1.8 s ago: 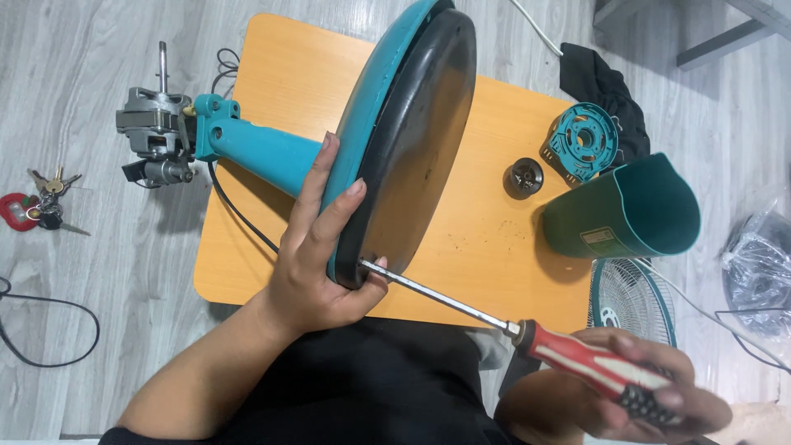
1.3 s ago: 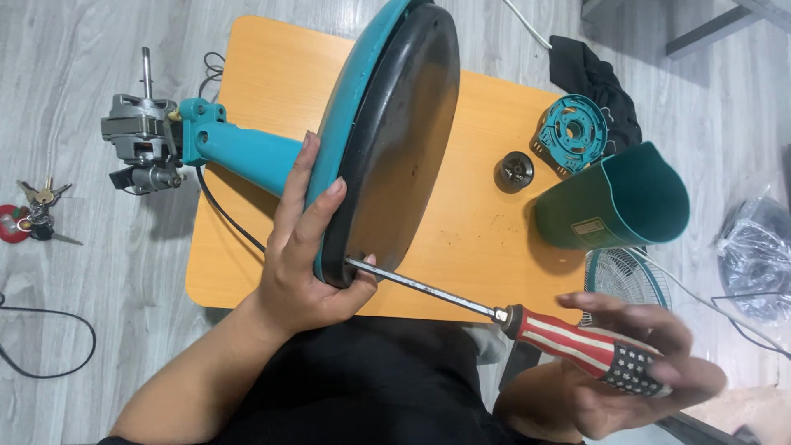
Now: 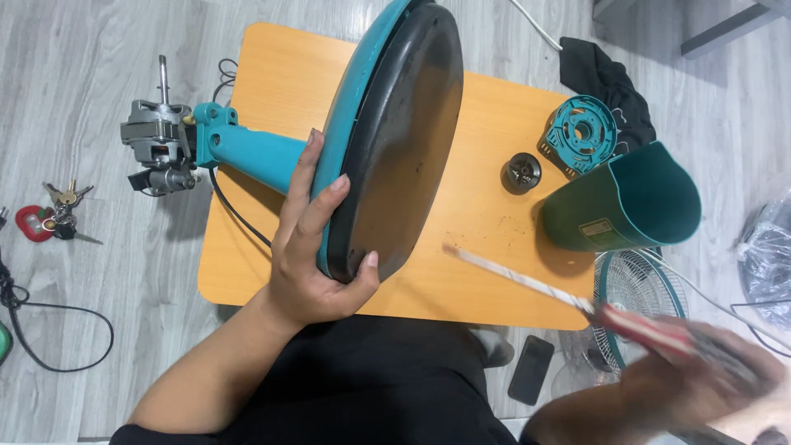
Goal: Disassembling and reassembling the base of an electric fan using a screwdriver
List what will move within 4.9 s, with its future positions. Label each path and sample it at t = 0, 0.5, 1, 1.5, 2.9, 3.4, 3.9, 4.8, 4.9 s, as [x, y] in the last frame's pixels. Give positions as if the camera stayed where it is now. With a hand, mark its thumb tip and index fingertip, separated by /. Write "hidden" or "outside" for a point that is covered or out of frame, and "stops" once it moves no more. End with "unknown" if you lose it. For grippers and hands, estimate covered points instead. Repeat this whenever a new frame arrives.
teal electric fan body with black base: [368, 148] [379, 146] [376, 158] [347, 171] [341, 218] [344, 208] [361, 190] [352, 208] [347, 204]
screwdriver with American flag handle: [599, 314] [502, 229] [510, 226] stops
left hand: [369, 247]/[348, 187] [359, 224]/[314, 98] [370, 157]/[380, 40] [278, 225]/[297, 64] [287, 287]/[317, 133] [311, 246]/[337, 110] [354, 211]/[341, 123] [358, 243]/[335, 122] [369, 182]/[353, 98]
right hand: [704, 361]/[716, 341] [512, 271]/[542, 268] [444, 169]/[466, 137] [442, 175]/[468, 132] [439, 184]/[454, 147] [441, 183]/[463, 142] [444, 171]/[462, 135] [436, 193]/[454, 159] [435, 196]/[456, 158]

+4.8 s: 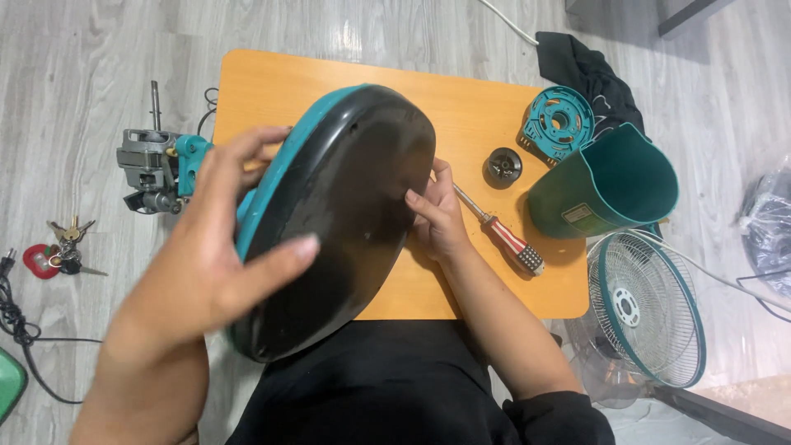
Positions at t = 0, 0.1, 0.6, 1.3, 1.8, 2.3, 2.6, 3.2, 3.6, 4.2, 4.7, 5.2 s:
screwdriver with American flag handle: [488, 220] [488, 220] [488, 220] [488, 220] [488, 220] [488, 220] [488, 220] [488, 220] [488, 220] [488, 220] [487, 221] [555, 242]
left hand: [308, 246]/[282, 136] [309, 188]/[295, 112] [325, 181]/[353, 110] [329, 186]/[363, 127] [336, 166]/[363, 109] [338, 163]/[368, 99] [338, 174]/[365, 103] [325, 166]/[364, 110] [331, 174]/[366, 117] [315, 205]/[366, 118] stops
right hand: [408, 195]/[424, 161] [407, 198]/[425, 160] [415, 185]/[431, 155] [425, 178]/[430, 175] [424, 172]/[420, 157] [425, 169]/[421, 166] [411, 188]/[428, 144] [413, 179]/[426, 143] [412, 177]/[420, 141] [420, 191]/[439, 154] [502, 267]/[523, 235] [609, 289]/[643, 282]

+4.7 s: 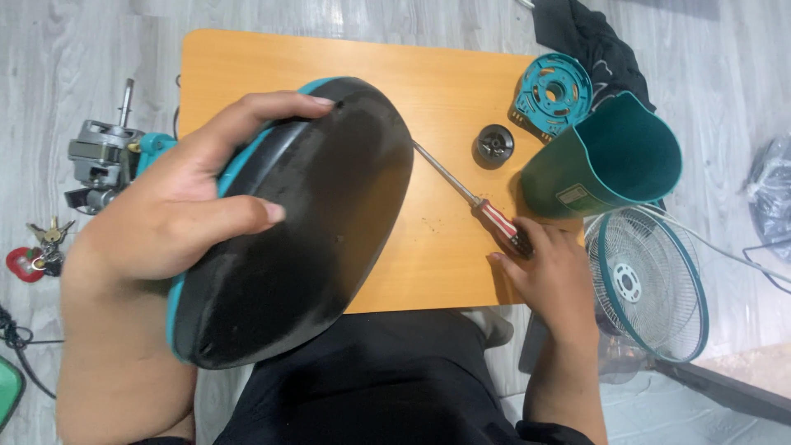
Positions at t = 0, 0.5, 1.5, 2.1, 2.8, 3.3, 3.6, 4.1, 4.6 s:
screwdriver with American flag handle: [480, 205] [550, 226] [561, 192] [583, 199] [608, 295] [552, 293] [576, 290] [554, 288] [563, 299]
small metal screw: hidden hidden hidden hidden [387, 196] [312, 215] [312, 218] [316, 223] [321, 220]
left hand: [272, 209]/[323, 108] [271, 211]/[319, 104] [276, 216]/[330, 149] [272, 210]/[320, 197] [315, 240]/[325, 173] [307, 209]/[322, 203] [306, 206]/[331, 194] [300, 205]/[330, 197] [292, 202]/[329, 198]
right hand: [495, 254]/[517, 219] [607, 275]/[643, 268] [611, 234]/[641, 229] [634, 249]/[677, 248] [708, 310]/[704, 370] [680, 298]/[662, 379] [613, 291]/[673, 363] [616, 317]/[717, 377] [683, 369]/[786, 377]

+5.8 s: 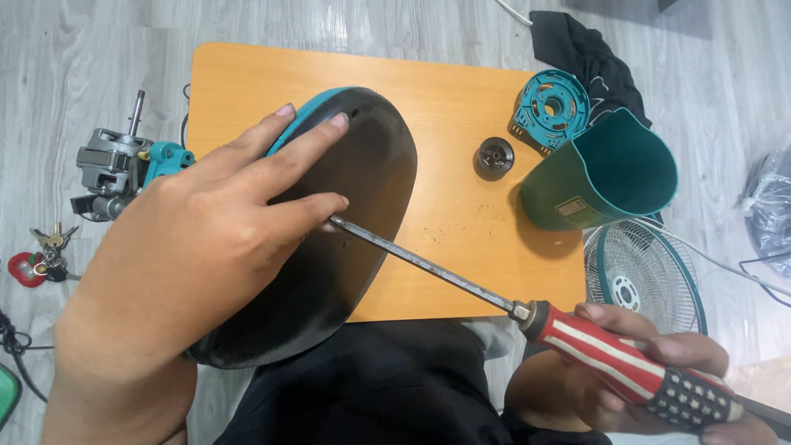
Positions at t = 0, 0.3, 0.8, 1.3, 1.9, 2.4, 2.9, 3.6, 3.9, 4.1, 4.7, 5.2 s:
screwdriver with American flag handle: [536, 320] [529, 296] [546, 252] [539, 243] [522, 228] [507, 233] [512, 218] [507, 218] [511, 223] [516, 210] [525, 185] [513, 210]
small metal screw: [332, 208] [333, 206] [358, 124] [353, 123] hidden hidden hidden hidden hidden hidden hidden hidden
left hand: [302, 203]/[329, 202] [326, 216]/[337, 172] [275, 193]/[303, 105] [281, 195]/[308, 113] [282, 198]/[310, 115] [280, 201]/[310, 116] [286, 196]/[309, 111] [285, 196]/[311, 115] [287, 198]/[313, 114] [291, 192]/[316, 114] stops
right hand: [600, 393]/[669, 356] [590, 342]/[704, 384] [628, 325]/[703, 341] [623, 304]/[681, 312] [580, 296]/[696, 323] [603, 367]/[698, 353] [607, 343]/[716, 303] [594, 354]/[676, 318] [611, 328]/[734, 326] [616, 328]/[691, 289] [652, 268]/[707, 215] [611, 314]/[692, 251]

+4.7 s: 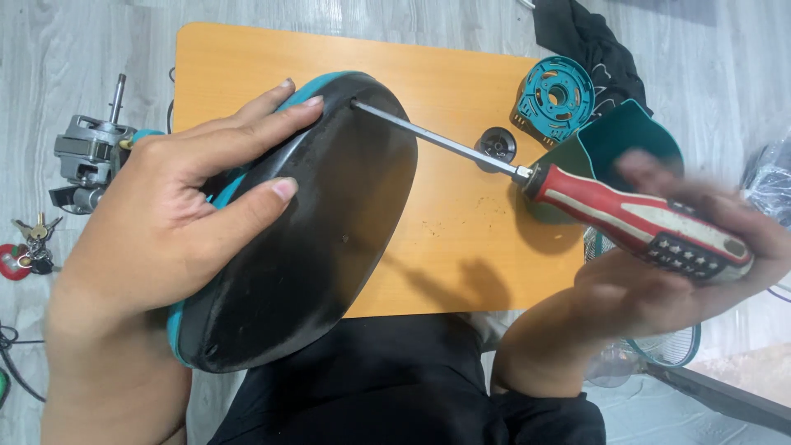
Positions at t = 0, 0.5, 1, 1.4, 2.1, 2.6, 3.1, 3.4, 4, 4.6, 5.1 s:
teal electric fan body with black base: [290, 219] [287, 220] [285, 221] [277, 224] [262, 224] [269, 223] stops
screwdriver with American flag handle: [535, 180] [522, 207] [529, 193] [538, 181] [547, 185] [527, 201] [526, 196] [528, 193] [522, 195] [519, 192] [516, 188]
right hand: [672, 271]/[730, 215] [626, 318]/[713, 252] [661, 276]/[703, 248] [632, 253]/[673, 201] [636, 260]/[670, 202] [568, 259]/[605, 217] [562, 255]/[562, 238] [580, 253]/[591, 205] [578, 280]/[605, 248] [582, 281]/[620, 200] [570, 265]/[591, 214]

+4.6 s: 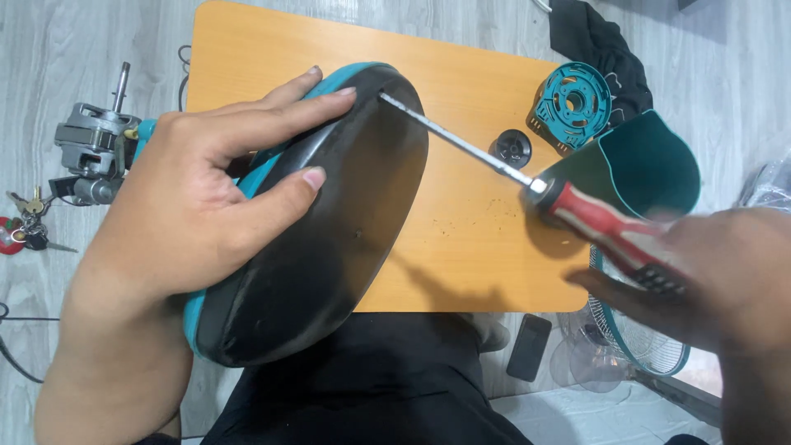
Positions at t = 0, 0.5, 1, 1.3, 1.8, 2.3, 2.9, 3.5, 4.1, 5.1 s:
teal electric fan body with black base: [305, 213] [307, 209] [313, 209] [310, 210] [313, 208] [291, 212] [325, 208] [329, 210] [328, 204] [329, 200]
screwdriver with American flag handle: [548, 194] [544, 191] [554, 183] [550, 194] [548, 183] [513, 171] [541, 179] [548, 195] [540, 175] [554, 159]
left hand: [309, 175]/[347, 98] [310, 171]/[354, 96] [312, 178]/[347, 99] [312, 181]/[348, 102] [312, 177]/[347, 99] [315, 185]/[339, 112] [302, 183]/[329, 102] [313, 182]/[341, 103] [306, 174]/[336, 91] [316, 180]/[344, 86]
right hand: [605, 287]/[654, 209] [595, 271]/[620, 221] [609, 286]/[661, 182] [602, 254]/[607, 212] [635, 231]/[619, 209] [569, 227]/[598, 165] [612, 210]/[580, 201] [612, 218]/[568, 210] [577, 219]/[580, 183] [659, 253]/[682, 179]

